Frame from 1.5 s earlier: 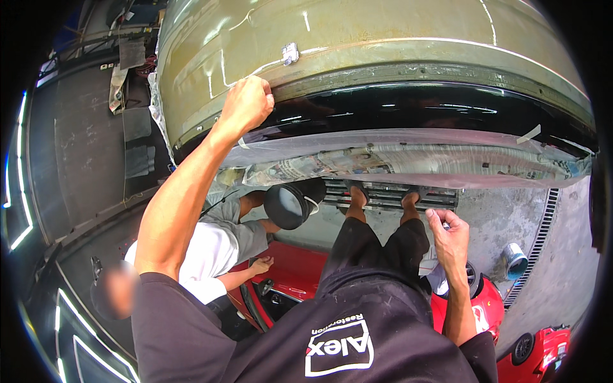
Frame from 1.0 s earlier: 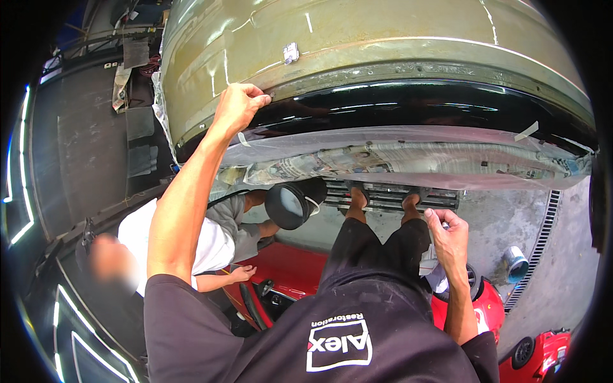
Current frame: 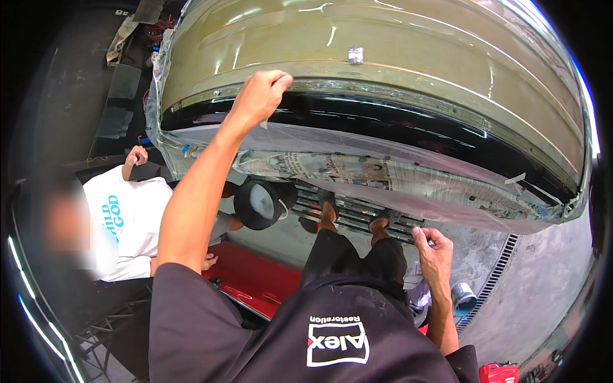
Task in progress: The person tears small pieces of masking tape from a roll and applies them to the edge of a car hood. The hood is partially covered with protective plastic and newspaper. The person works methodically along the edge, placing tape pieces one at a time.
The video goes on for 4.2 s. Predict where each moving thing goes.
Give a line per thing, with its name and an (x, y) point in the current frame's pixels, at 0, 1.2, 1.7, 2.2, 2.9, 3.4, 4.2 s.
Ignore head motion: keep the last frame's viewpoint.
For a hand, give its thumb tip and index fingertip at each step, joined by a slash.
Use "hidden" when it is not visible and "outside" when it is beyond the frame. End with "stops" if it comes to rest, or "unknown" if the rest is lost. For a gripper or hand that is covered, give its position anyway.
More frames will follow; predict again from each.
small folded gray sandpaper piece: (355, 56) (355, 56) (355, 56) (359, 107) (359, 199) (390, 233) (392, 294)
crumpled gray sandpaper sheet: (418, 287) (333, 285) (335, 285) (368, 292) (366, 270) (396, 283) (416, 284)
left hand: (292, 80)/(286, 85) (229, 90)/(228, 92) (273, 94)/(271, 89) (382, 71)/(378, 57) (350, 190)/(360, 191) (377, 227)/(387, 216) (383, 280)/(393, 279)
right hand: (416, 231)/(416, 235) (342, 233)/(349, 238) (346, 235)/(350, 240) (393, 238)/(393, 244) (381, 220)/(392, 203) (394, 245)/(401, 229) (476, 259)/(472, 251)

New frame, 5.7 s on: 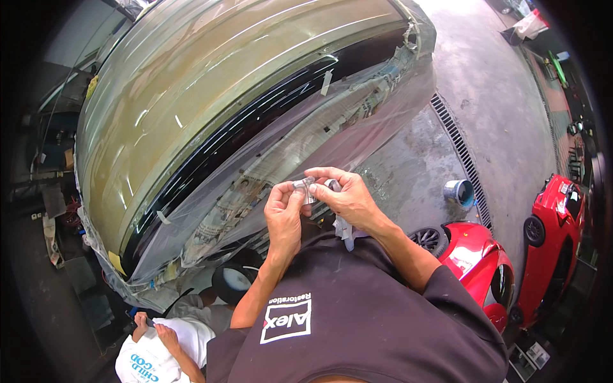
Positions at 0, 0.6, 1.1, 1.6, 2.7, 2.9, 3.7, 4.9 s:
small folded gray sandpaper piece: (304, 187) (316, 187) (320, 183) (323, 189) (322, 185) (324, 184) hidden hidden
crumpled gray sandpaper sheet: (341, 220) (354, 216) (356, 216) (348, 211) (347, 214) (349, 215) (355, 213) (350, 218)
left hand: (299, 188)/(298, 184) (313, 187)/(312, 178) (317, 184)/(318, 180) (318, 185)/(320, 180) (317, 187)/(316, 181) (320, 188)/(320, 182) (327, 189)/(323, 186) (319, 200)/(317, 192)
right hand: (314, 186)/(306, 183) (326, 183)/(323, 182) (327, 185)/(320, 178) (329, 182)/(323, 178) (327, 186)/(319, 179) (329, 184)/(321, 179) (332, 182)/(329, 177) (327, 190)/(326, 193)

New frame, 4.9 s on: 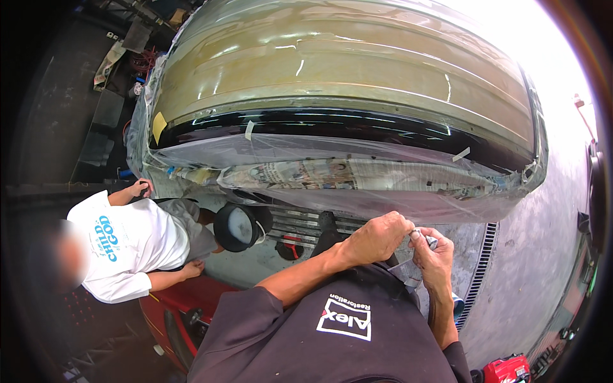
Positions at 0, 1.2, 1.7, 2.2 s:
crumpled gray sandpaper sheet: (413, 265) (418, 218) (411, 209) (405, 210)
left hand: (407, 235)/(411, 229) (405, 207)/(406, 199) (390, 203)/(402, 192) (393, 200)/(395, 193)
right hand: (416, 233)/(411, 233) (411, 203)/(408, 205) (403, 198)/(399, 203) (397, 201)/(398, 200)

